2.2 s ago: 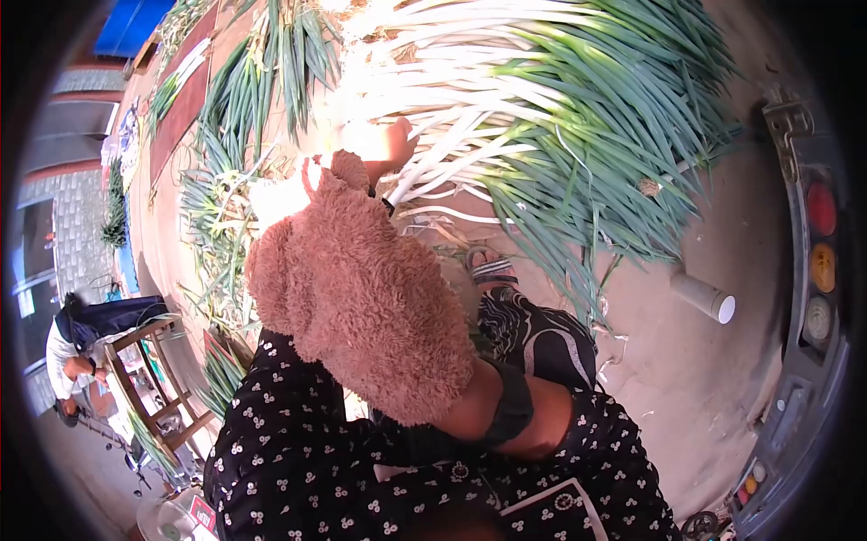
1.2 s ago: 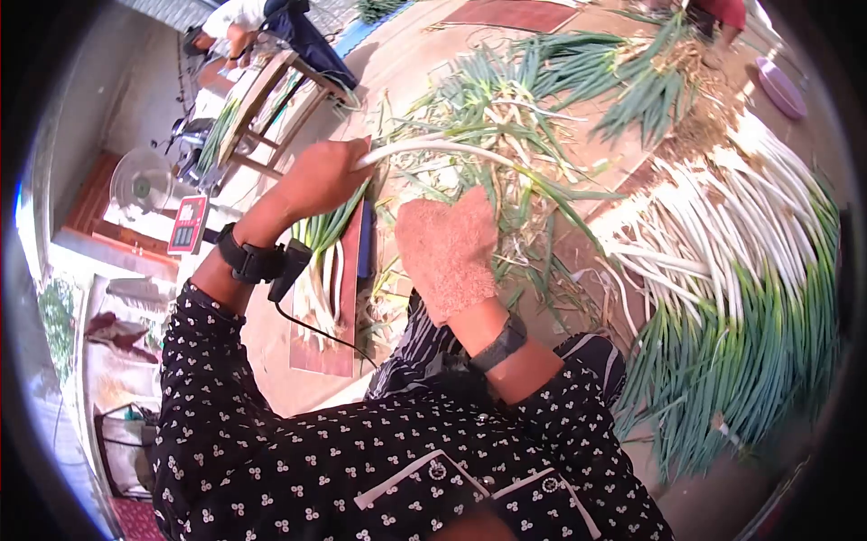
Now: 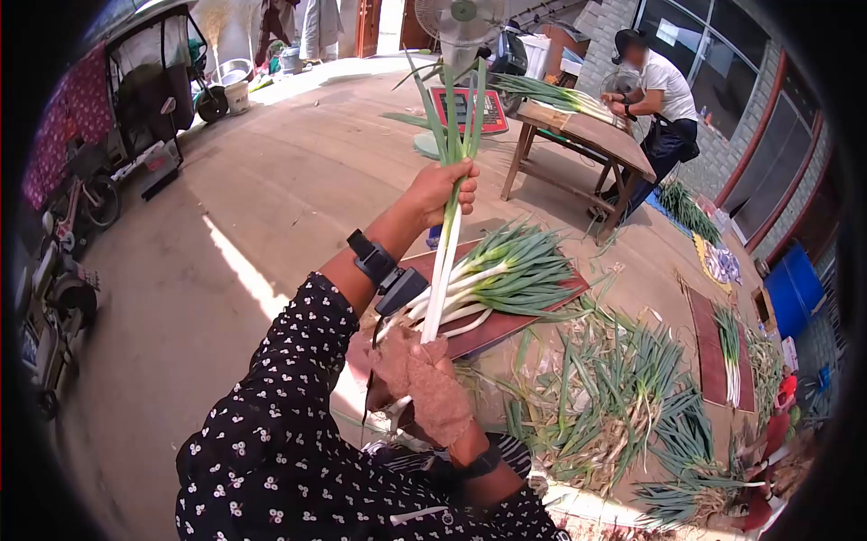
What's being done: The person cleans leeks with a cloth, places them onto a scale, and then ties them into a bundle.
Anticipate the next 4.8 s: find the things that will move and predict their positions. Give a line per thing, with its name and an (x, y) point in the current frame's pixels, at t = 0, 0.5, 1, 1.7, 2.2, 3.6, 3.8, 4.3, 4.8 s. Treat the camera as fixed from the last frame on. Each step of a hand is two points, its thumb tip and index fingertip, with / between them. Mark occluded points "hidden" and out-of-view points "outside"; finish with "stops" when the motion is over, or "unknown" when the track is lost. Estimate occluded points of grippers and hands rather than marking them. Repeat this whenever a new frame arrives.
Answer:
fluffy brown cloth: (417, 379) (455, 326) (464, 331) (479, 317) (473, 320) (473, 318) (509, 331) (615, 500) outside
small bunch of leeks: (448, 230) (508, 218) (483, 248) (570, 144) (483, 247) (476, 251) hidden hidden hidden
left hand: (470, 159)/(476, 175) (505, 240)/(504, 247) (464, 271)/(465, 266) (555, 156)/(556, 154) (458, 273)/(459, 265) (431, 311)/(430, 300) (458, 325)/(460, 314) (589, 460)/(598, 452) outside
right hand: (418, 350)/(404, 357) (436, 315)/(441, 292) (443, 326)/(456, 288) (468, 302)/(472, 290) (456, 313)/(465, 286) (456, 302)/(466, 286) (499, 309)/(498, 308) (618, 483)/(621, 488) outside

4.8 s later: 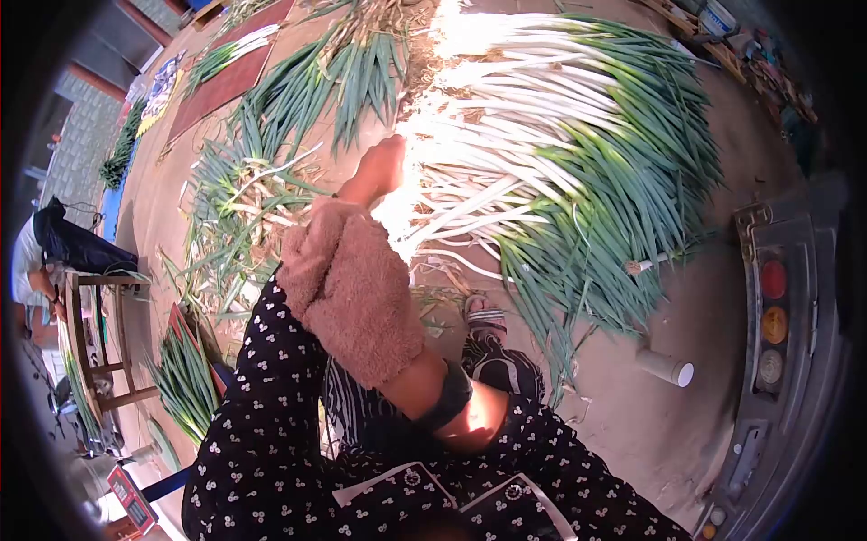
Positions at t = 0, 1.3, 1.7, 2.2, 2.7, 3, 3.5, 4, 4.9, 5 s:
fluffy brown cloth: (349, 291) (326, 256) (180, 503) (211, 536) (216, 527) (212, 499) (227, 524) stops
single long leek: hidden (291, 288) (178, 497) (169, 532) (124, 487) (161, 455) (110, 463) (215, 471) (137, 461) (169, 464)
left hand: (403, 162)/(405, 147) (261, 411)/(250, 399) (129, 479)/(140, 465) (124, 515)/(131, 520) unknown
right hand: (299, 264)/(327, 254) (266, 257)/(273, 237) (157, 505)/(152, 491) outside (196, 528)/(207, 529) (217, 519)/(216, 510) (230, 532)/(232, 531) (242, 533)/(236, 531) (236, 531)/(228, 528) (234, 532)/(226, 530)

